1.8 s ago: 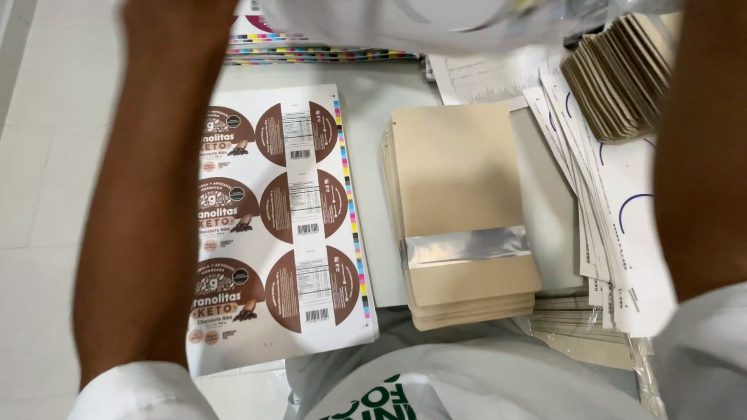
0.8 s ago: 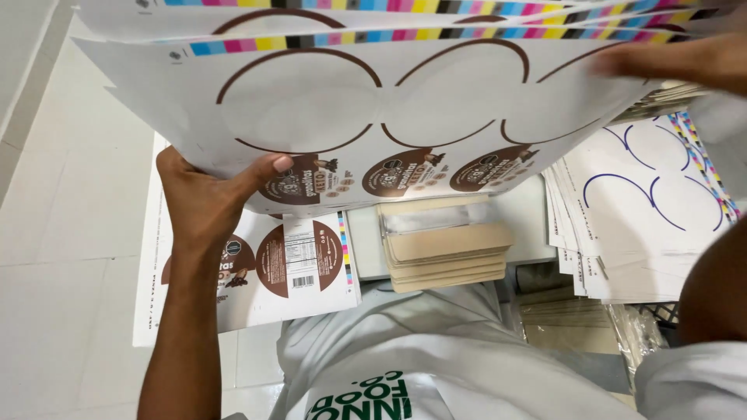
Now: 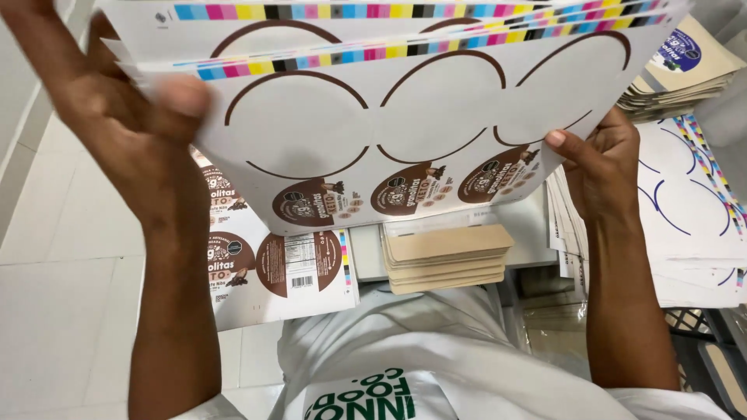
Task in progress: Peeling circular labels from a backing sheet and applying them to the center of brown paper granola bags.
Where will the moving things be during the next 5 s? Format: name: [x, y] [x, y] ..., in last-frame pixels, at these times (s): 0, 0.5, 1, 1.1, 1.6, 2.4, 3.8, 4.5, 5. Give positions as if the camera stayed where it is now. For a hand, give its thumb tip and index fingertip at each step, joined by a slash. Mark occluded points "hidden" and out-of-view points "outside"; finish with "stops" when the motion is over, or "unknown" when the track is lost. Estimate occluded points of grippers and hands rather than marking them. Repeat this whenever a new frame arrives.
stack of label sheets: [414, 117] [408, 129] [248, 142] [219, 177] [230, 206] [241, 203] stops
label backing sheet: hidden hidden hidden hidden [231, 205] [294, 187] [384, 161] [409, 146] [401, 156]
round granola label: hidden hidden hidden hidden [307, 224] [362, 189] [530, 382] stops
round granola label: hidden hidden hidden hidden hidden [295, 221] [385, 176] [334, 128] [410, 406]
round granola label: hidden hidden hidden hidden [145, 245] [217, 238] [317, 210] [324, 213] [362, 202]
left hand: [154, 93]/outside [165, 92]/[104, 13] [87, 104]/outside [102, 144]/[24, 117] [299, 231]/[278, 165] [404, 241]/[389, 208] [411, 206]/[408, 190] [296, 141]/[301, 156] [374, 249]/[369, 206]
right hand: [552, 136]/[569, 107] [550, 143]/[558, 103] [408, 138]/[451, 82] [355, 167]/[381, 120] [449, 155]/[449, 139] [411, 217]/[397, 205] [430, 212]/[428, 200] [461, 198]/[455, 195] [468, 180]/[455, 172]

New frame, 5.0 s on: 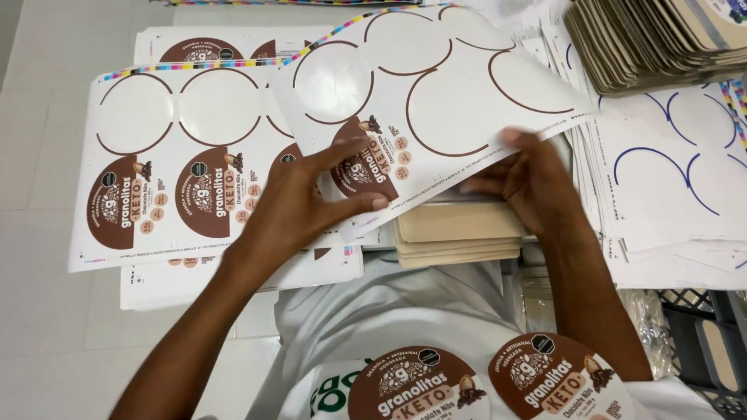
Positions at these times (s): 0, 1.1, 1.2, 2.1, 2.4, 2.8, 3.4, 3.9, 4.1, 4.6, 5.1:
label backing sheet: [420, 111] [415, 9] outside hidden hidden hidden hidden hidden hidden hidden hidden
round granola label: [418, 387] [418, 387] [418, 387] [418, 387] [418, 387] [418, 387] [423, 390] [359, 228] [418, 204] [458, 130] [447, 128]
round granola label: [371, 163] [165, 7] [194, 11] [463, 124] [452, 128] [454, 126] [599, 116] [574, 148] stops
brown paper bag: [458, 216] [458, 216] [458, 216] [458, 216] [458, 216] [458, 216] [603, 132] [577, 160] [585, 157] stops
left hand: [386, 221]/[381, 170] outside/[136, 14] [153, 9]/[177, 17] [424, 98]/[407, 119] [429, 104]/[404, 110] [405, 86]/[402, 48] [438, 348]/[442, 326] [342, 195]/[343, 184] [423, 162]/[431, 148] [417, 109]/[406, 124] [413, 95]/[399, 49]
right hand: [495, 143]/[478, 132] [443, 20]/[449, 18] outside [486, 91]/[498, 114] [468, 98]/[496, 118] [434, 201]/[411, 157] [636, 136]/[647, 120] [596, 133]/[601, 124] [472, 175]/[469, 172] [480, 115]/[486, 135] [454, 131]/[463, 99]

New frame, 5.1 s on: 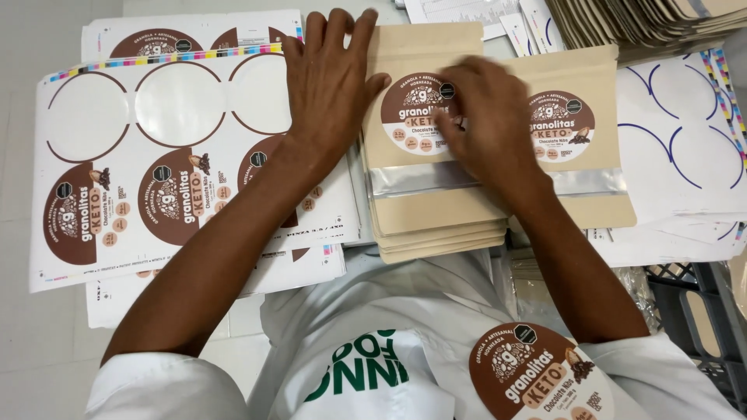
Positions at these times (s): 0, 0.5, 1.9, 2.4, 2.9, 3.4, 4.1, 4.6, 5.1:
label backing sheet: [184, 163] [184, 163] [184, 163] [184, 163] [184, 163] [183, 167] [274, 151] [301, 114] [353, 114]
round granola label: [539, 373] [539, 373] [425, 111] [420, 117] [447, 127] [552, 132] stops
round granola label: [423, 113] [449, 106] [553, 131] [553, 131] hidden hidden hidden hidden hidden
brown paper bag: [432, 128] [451, 122] [561, 135] [561, 135] [561, 135] hidden hidden hidden hidden
brown paper bag: hidden hidden [428, 130] [428, 130] [455, 134] [556, 141] [563, 143] stops
round granola label: [266, 169] [266, 169] [266, 169] [266, 169] [266, 169] [271, 174] [364, 146] [402, 118] [519, 368]
left hand: [386, 79]/[366, 29] [393, 28]/[376, 7] [386, 90]/[373, 108] [378, 76]/[362, 39] [381, 92]/[370, 46] [345, 238]/[329, 205] [402, 186]/[398, 155] [377, 208]/[363, 212] [401, 178]/[386, 150]
right hand: [431, 116]/[437, 81] [506, 119]/[526, 108] [461, 90]/[462, 107] [426, 125]/[410, 95] [512, 120]/[529, 114] [608, 116]/[622, 95] [418, 175]/[400, 157] [481, 151]/[471, 132] [421, 166]/[414, 178]

